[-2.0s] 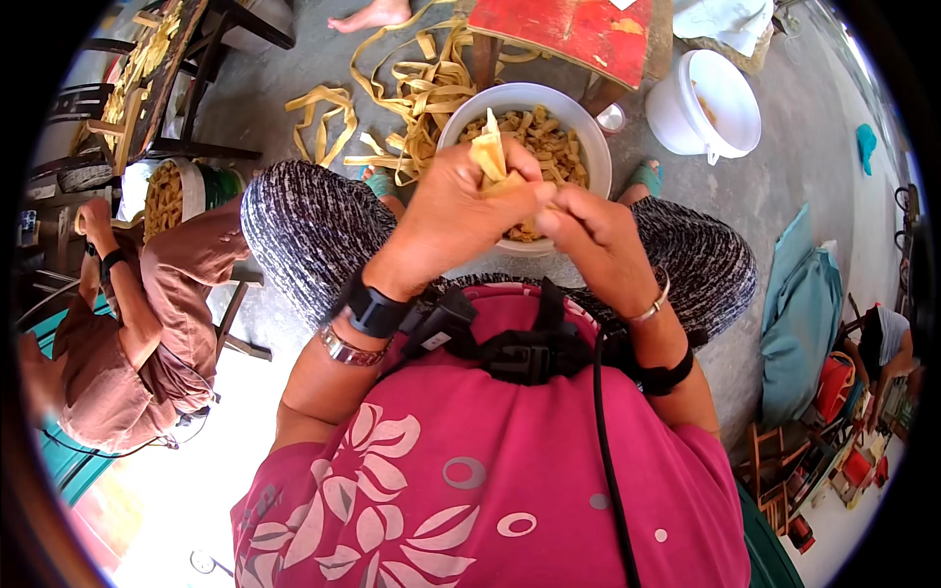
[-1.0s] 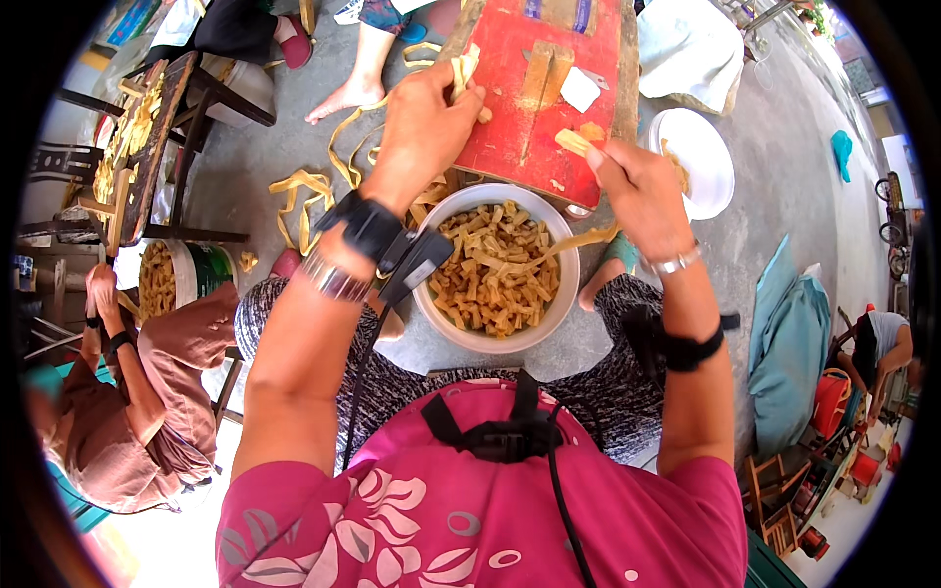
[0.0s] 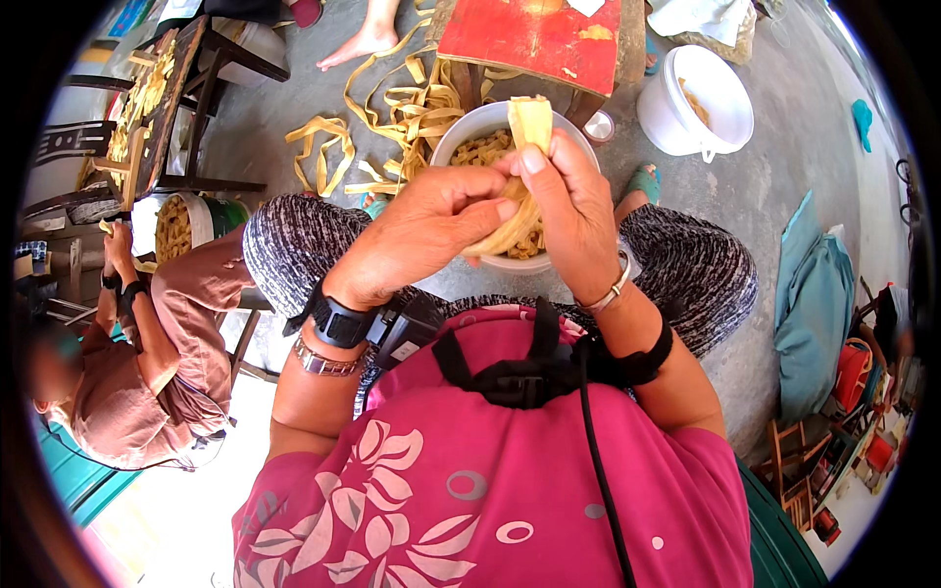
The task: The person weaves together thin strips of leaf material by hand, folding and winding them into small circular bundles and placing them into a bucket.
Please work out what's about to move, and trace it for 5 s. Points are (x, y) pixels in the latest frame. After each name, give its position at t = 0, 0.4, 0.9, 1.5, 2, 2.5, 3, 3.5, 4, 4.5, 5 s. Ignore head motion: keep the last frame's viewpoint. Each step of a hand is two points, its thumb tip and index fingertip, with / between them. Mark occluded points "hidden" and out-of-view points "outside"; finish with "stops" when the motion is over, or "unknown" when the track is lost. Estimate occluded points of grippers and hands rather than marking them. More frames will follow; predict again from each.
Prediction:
yellow leaf strip: (519, 198) (507, 248) (503, 228) (494, 241) (483, 205) (498, 184) outside (521, 126) (483, 216) (479, 225) (462, 253)
left hand: (507, 202)/(514, 216) (498, 212)/(491, 199) (512, 232)/(531, 178) (466, 174)/(545, 203) (509, 187)/(519, 190) (450, 133)/(457, 141) outside (504, 109)/(481, 121) (502, 163)/(525, 187) (453, 228)/(460, 221) (484, 250)/(473, 226)
right hand: (531, 150)/(524, 170) (510, 188)/(510, 233) (543, 214)/(512, 213) (594, 204)/(562, 200) (544, 243)/(543, 238) (548, 211)/(562, 235) (622, 12)/(633, 22) (549, 147)/(563, 144) (462, 284)/(476, 298) (490, 192)/(498, 218) (479, 247)/(488, 232)

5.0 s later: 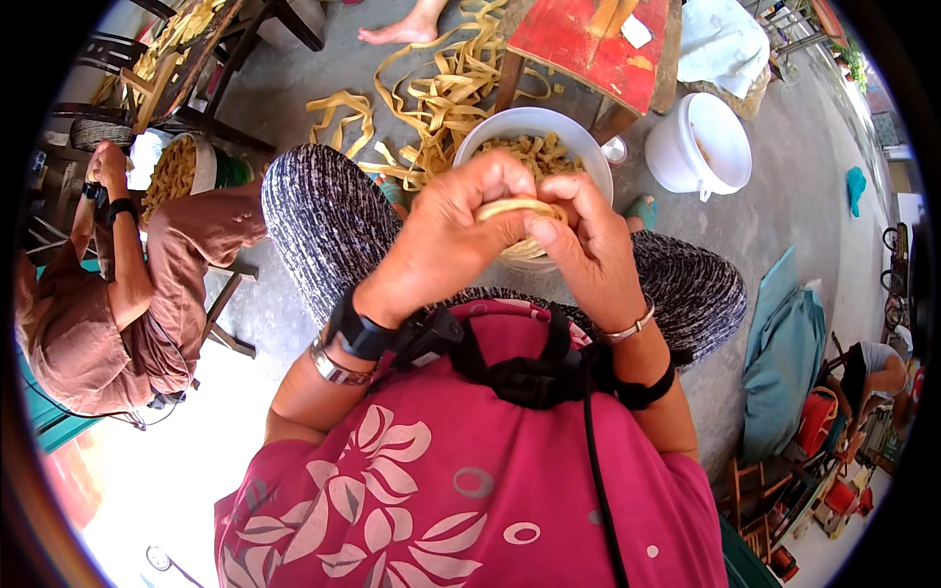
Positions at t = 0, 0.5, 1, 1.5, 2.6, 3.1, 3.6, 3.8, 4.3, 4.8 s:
yellow leaf strip: (519, 218) (536, 235) (545, 240) (532, 263) (557, 223) (557, 189) (629, 44) (625, 23) (570, 131) (545, 201)
left hand: (541, 217)/(536, 193) (536, 233)/(577, 175) (538, 189)/(572, 198) (534, 184)/(579, 242) (551, 175)/(561, 204) (541, 145)/(543, 152) (608, 13)/(604, 31) outside/(607, 12) (550, 113)/(532, 117) (550, 156)/(576, 187)
right hand: (539, 213)/(541, 206) (570, 224)/(546, 235) (589, 207)/(570, 174) (622, 243)/(595, 225) (599, 268)/(599, 269) (588, 219)/(591, 246) (664, 75)/(678, 88) (662, 53)/(671, 62) (601, 153)/(609, 145) (492, 261)/(499, 260)

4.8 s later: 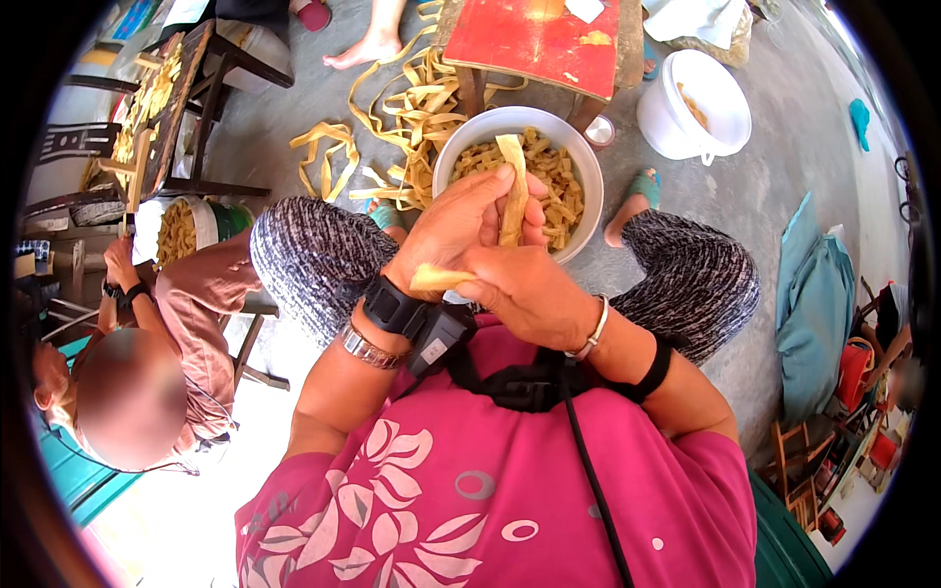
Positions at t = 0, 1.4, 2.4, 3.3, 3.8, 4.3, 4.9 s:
yellow leaf strip: (510, 218) (507, 247) (489, 241) (493, 220) (496, 233) (470, 213) (505, 207)
left hand: (508, 168)/(544, 193) (495, 249)/(491, 238) (471, 226)/(477, 204) (512, 217)/(531, 212) (442, 177)/(512, 186) (501, 205)/(521, 215) (475, 182)/(480, 181)
right hand: (463, 292)/(473, 287) (516, 231)/(513, 269) (498, 257)/(501, 222) (531, 228)/(505, 229) (559, 235)/(548, 212) (525, 241)/(535, 225) (544, 227)/(552, 226)

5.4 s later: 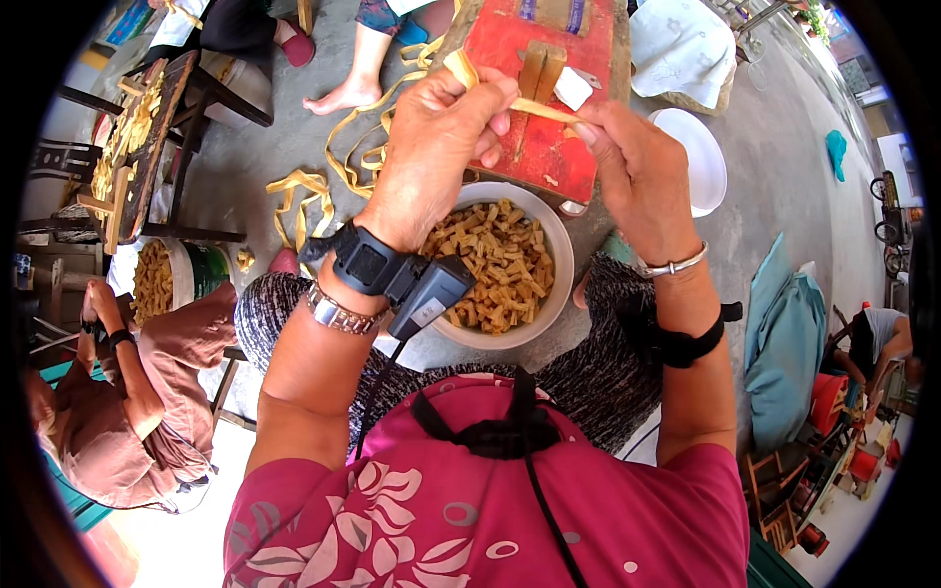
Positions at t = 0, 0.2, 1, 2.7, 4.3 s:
yellow leaf strip: (535, 109) (537, 97) (432, 169) hidden hidden
long yellow leaf strip: hidden hidden hidden (361, 249) (345, 340)
left hand: (508, 87)/(515, 89) (511, 76)/(514, 77) (458, 190)/(459, 178) (330, 251)/(339, 243) (268, 323)/(325, 338)
right hand: (586, 133)/(589, 127) (586, 118)/(591, 116) (694, 155)/(712, 141) (673, 193)/(676, 189) (407, 386)/(403, 373)

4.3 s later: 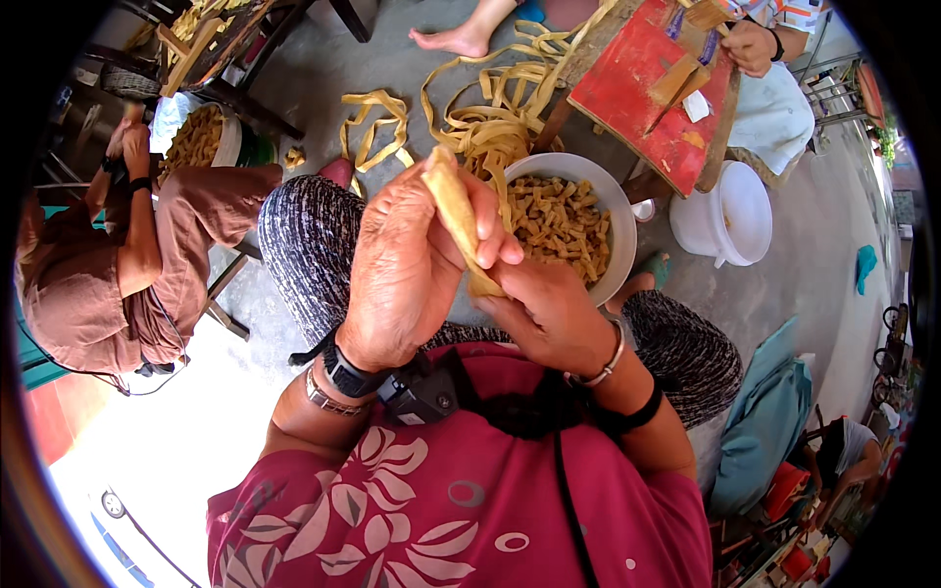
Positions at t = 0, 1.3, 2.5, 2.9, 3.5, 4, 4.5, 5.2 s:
long yellow leaf strip: (462, 220) (595, 327) (573, 292) (594, 258) (611, 239) (654, 220) (619, 147) (635, 163)
left hand: (412, 154)/(464, 198) (525, 224)/(532, 258) (543, 222)/(591, 256) (557, 219)/(612, 257) (665, 304)/(637, 332) (633, 177)/(675, 156) (615, 131)/(622, 126) (631, 149)/(650, 130)
right hand: (487, 302)/(486, 287) (741, 455)/(715, 431) (735, 274)/(710, 255) (719, 287)/(690, 268) (716, 283)/(686, 267) (670, 171)/(651, 202) (630, 160)/(615, 156) (665, 154)/(617, 142)

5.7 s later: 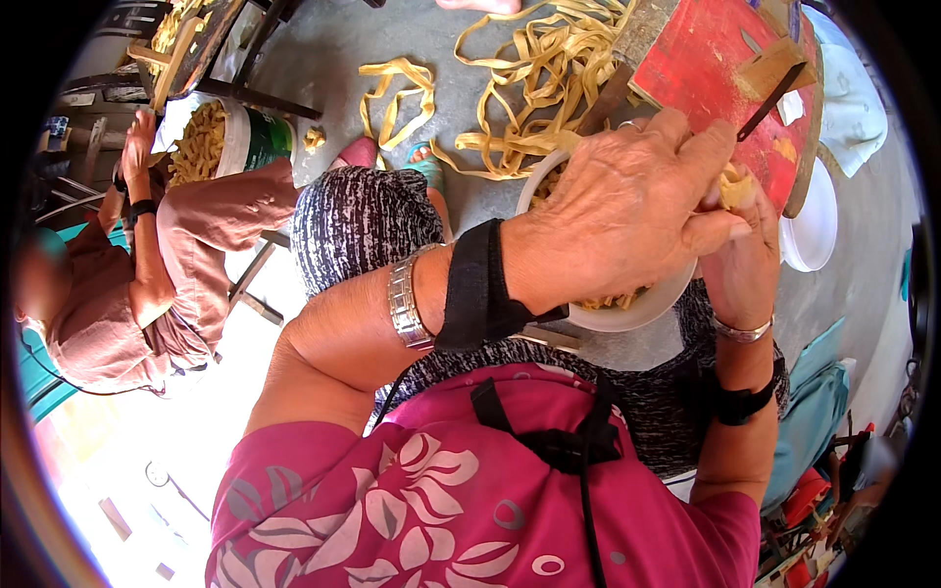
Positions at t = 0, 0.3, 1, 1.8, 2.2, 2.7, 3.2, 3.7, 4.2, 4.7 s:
long yellow leaf strip: (734, 188) (693, 190) (672, 168) (633, 146) (704, 184) (793, 102) (770, 177) (651, 248) (691, 256) (668, 257)
left hand: (730, 219)/(713, 162) (718, 152)/(699, 156) (647, 61)/(708, 133) (693, 160)/(681, 169) (696, 113)/(692, 131) (772, 62)/(765, 67) (737, 145)/(713, 158) (663, 182)/(675, 219) (701, 261)/(661, 281) (665, 254)/(672, 223)
right hand: (749, 186)/(707, 163) (727, 171)/(689, 153) (703, 230)/(698, 220) (680, 226)/(677, 226) (733, 239)/(733, 257) (822, 146)/(817, 165) (783, 206)/(781, 215) (606, 339)/(614, 322) (735, 217)/(706, 219) (689, 224)/(674, 250)

